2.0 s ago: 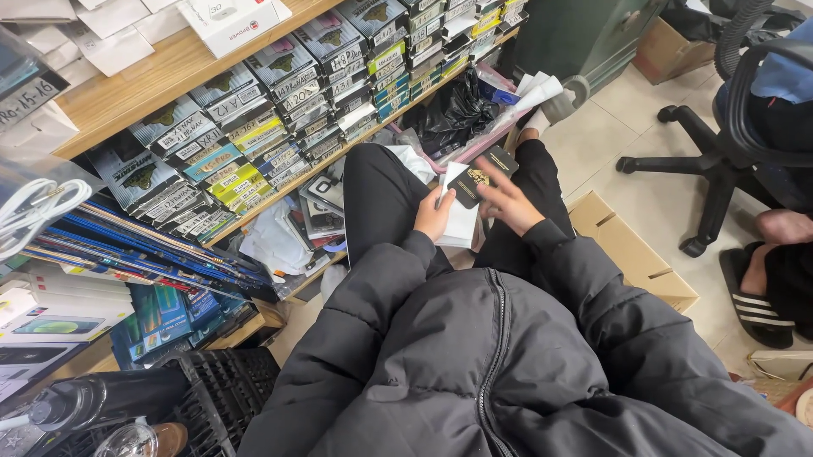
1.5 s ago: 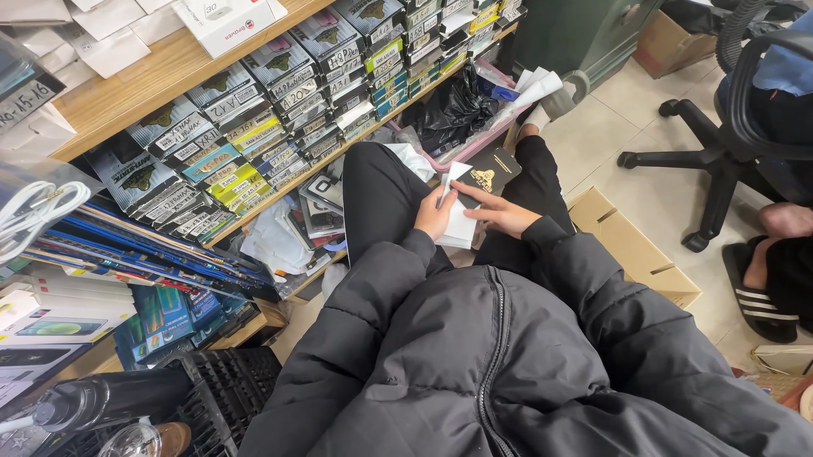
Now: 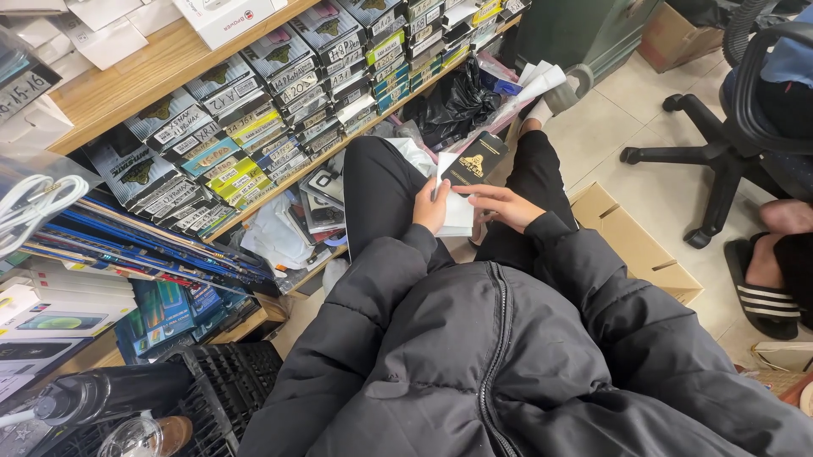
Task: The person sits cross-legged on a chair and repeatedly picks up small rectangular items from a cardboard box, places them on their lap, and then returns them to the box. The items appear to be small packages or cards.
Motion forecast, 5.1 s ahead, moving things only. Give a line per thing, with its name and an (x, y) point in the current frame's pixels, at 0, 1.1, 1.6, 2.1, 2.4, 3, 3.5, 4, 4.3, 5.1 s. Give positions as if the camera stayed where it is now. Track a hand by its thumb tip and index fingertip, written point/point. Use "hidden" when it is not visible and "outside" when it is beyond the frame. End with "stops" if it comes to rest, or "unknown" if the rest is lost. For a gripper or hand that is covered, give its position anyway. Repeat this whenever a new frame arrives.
black screen protector with gold logo: (474, 164) (474, 164) (482, 170) (489, 177) (488, 174) (488, 173) (487, 177) (484, 169) stops
right hand: (470, 200)/(454, 188) (485, 175)/(482, 156) (468, 207)/(458, 177) (491, 172)/(508, 141) (466, 204)/(457, 174) (472, 194)/(468, 163) (492, 169)/(509, 140) (473, 189)/(469, 161) (486, 176)/(497, 143) (490, 173)/(502, 143)

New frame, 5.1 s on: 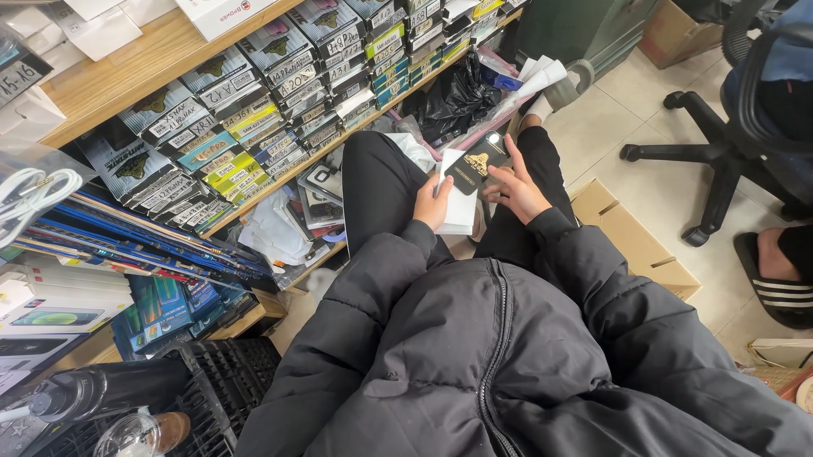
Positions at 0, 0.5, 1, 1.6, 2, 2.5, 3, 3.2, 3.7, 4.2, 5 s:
black screen protector with gold logo: (479, 163) (471, 157) (479, 164) (485, 170) (485, 167) (477, 150) (494, 153) (490, 155) (491, 156) (486, 156) (473, 164)
open brown cardboard box: (629, 241) (629, 241) (629, 241) (629, 241) (629, 241) (644, 250) (625, 226) (621, 204) (603, 225) (611, 226) (611, 226)
right hand: (489, 169)/(501, 139) (470, 196)/(457, 184) (481, 177)/(487, 147) (490, 163)/(509, 132) (465, 198)/(456, 170) (608, 204)/(622, 207) (575, 247)/(574, 247) (581, 261)/(581, 260) (580, 254)/(580, 250) (575, 171)/(583, 163) (484, 166)/(478, 148)

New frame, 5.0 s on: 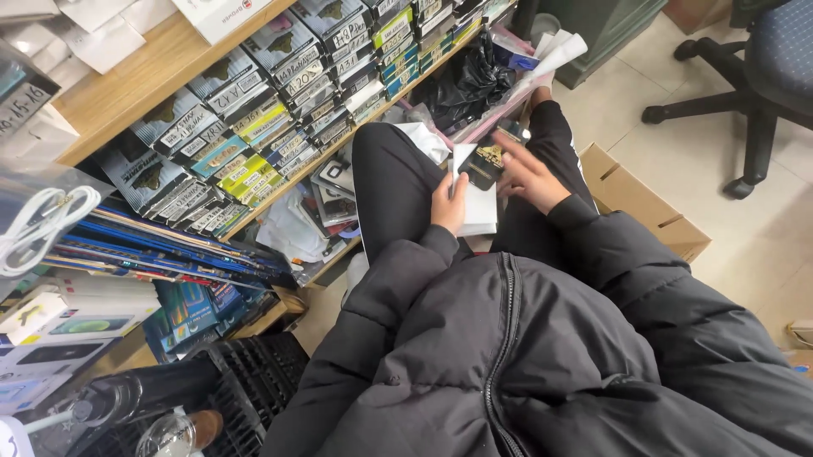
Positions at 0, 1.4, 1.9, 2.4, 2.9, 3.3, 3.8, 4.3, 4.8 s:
black screen protector with gold logo: (492, 155) (514, 156) (513, 159) (529, 143) (512, 159) (496, 165) hidden hidden hidden
white paper sleeve: hidden (490, 194) (479, 204) (487, 208) (487, 210) (486, 209) (483, 210) (633, 140) (616, 267)
stack of white sleeved screen protectors: (478, 204) (477, 222) (470, 209) (474, 211) (473, 208) stops
left hand: (469, 169)/(457, 170) (485, 172)/(476, 173) (473, 174)/(466, 176) (488, 178)/(476, 180) (491, 181)/(482, 182) (482, 180)/(474, 183) (483, 178)/(476, 180) (471, 182)/(485, 189) (470, 185)/(484, 188)
right hand: (504, 156)/(497, 137) (513, 156)/(511, 157) (513, 158)/(511, 158) (538, 142)/(533, 144) (518, 156)/(521, 138) (512, 166)/(510, 147) (500, 186)/(497, 177) (663, 146)/(665, 138) (629, 273)/(633, 268)

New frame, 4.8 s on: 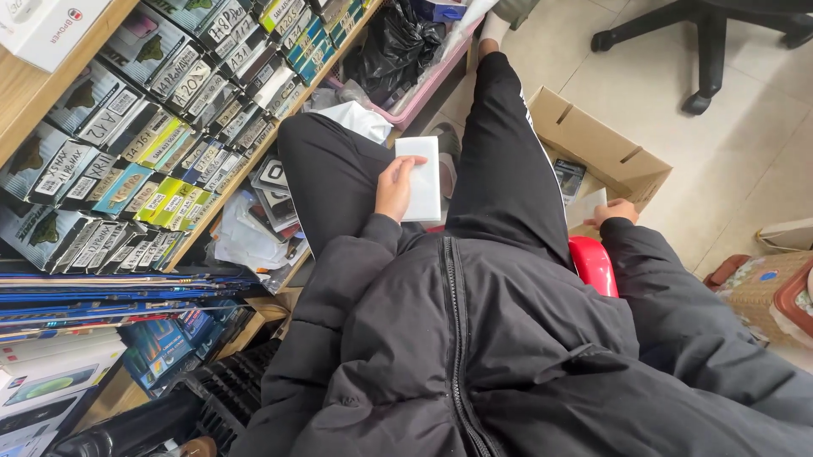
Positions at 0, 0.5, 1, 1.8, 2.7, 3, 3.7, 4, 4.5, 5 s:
stack of white sleeved screen protectors: (419, 179) (419, 179) (419, 176) (431, 166) (432, 175) (433, 174) (431, 178) stops
black screen protector with gold logo: hidden hidden hidden hidden (456, 121) (460, 115) (451, 124) (449, 128) (435, 126) (444, 134)
left hand: (411, 160)/(426, 160) (411, 158)/(427, 159) (413, 163)/(426, 155) (424, 148)/(409, 132) (431, 153)/(417, 153) (426, 153)/(415, 153) (425, 150)/(425, 150) (427, 153)/(426, 153) (413, 152)/(415, 149) (421, 151)/(419, 149)
right hand: (599, 212)/(603, 206) (584, 221)/(584, 215) (582, 196)/(598, 196) (453, 120)/(453, 115) (464, 103)/(461, 114) (465, 101)/(472, 106) (467, 98)/(465, 109) (463, 108)/(471, 91) (424, 167)/(406, 142) (447, 119)/(455, 84)

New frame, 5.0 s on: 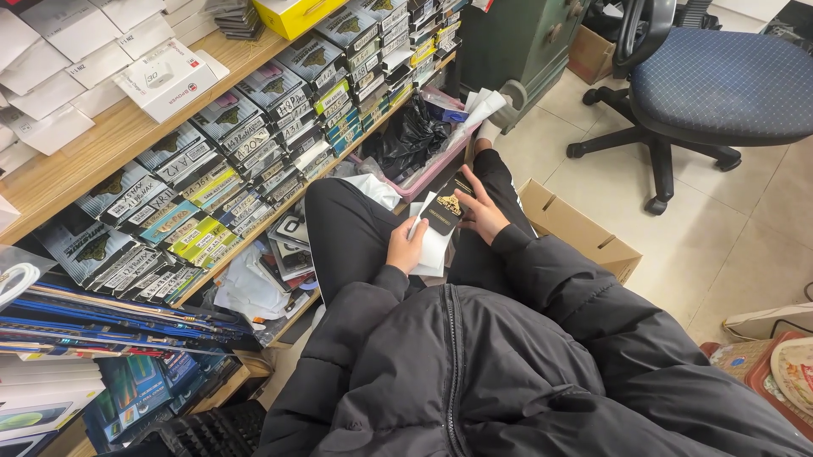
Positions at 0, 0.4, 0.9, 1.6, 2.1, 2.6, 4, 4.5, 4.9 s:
black screen protector with gold logo: (450, 204) (446, 193) (441, 196) (439, 192) (429, 186) (442, 194) (449, 203) (447, 191) (444, 194)
left hand: (427, 218)/(425, 217) (421, 215)/(419, 213) (425, 213)/(422, 212) (422, 211)/(418, 211) (412, 208)/(408, 209) (424, 211)/(420, 211) stops
right hand: (454, 192)/(461, 166) (433, 230)/(417, 208) (447, 202)/(446, 174) (453, 195)/(458, 166) (439, 228)/(423, 217) (451, 199)/(461, 163) (451, 195)/(454, 164) (436, 223)/(423, 203) (449, 199)/(457, 164)

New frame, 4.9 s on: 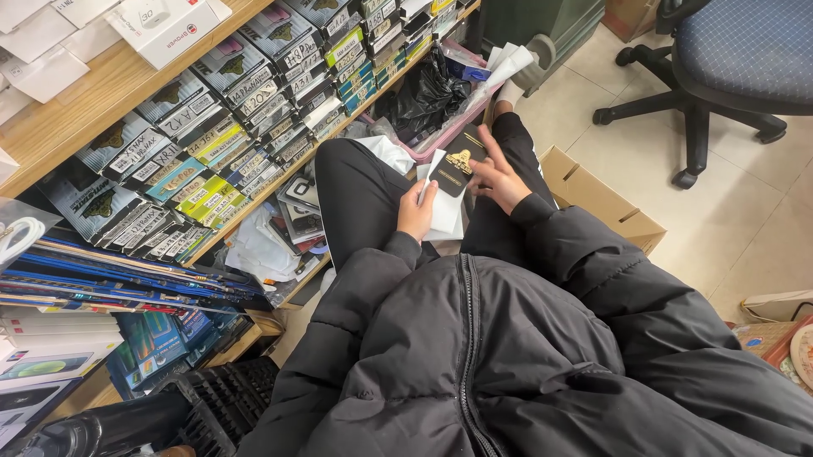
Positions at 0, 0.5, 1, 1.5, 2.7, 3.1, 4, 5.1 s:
right hand: (466, 167)/(477, 129) (455, 196)/(439, 187) (471, 162)/(479, 132) (457, 188)/(441, 186) (473, 161)/(486, 129) (452, 194)/(439, 173) (468, 165)/(471, 137) (456, 184)/(446, 160)

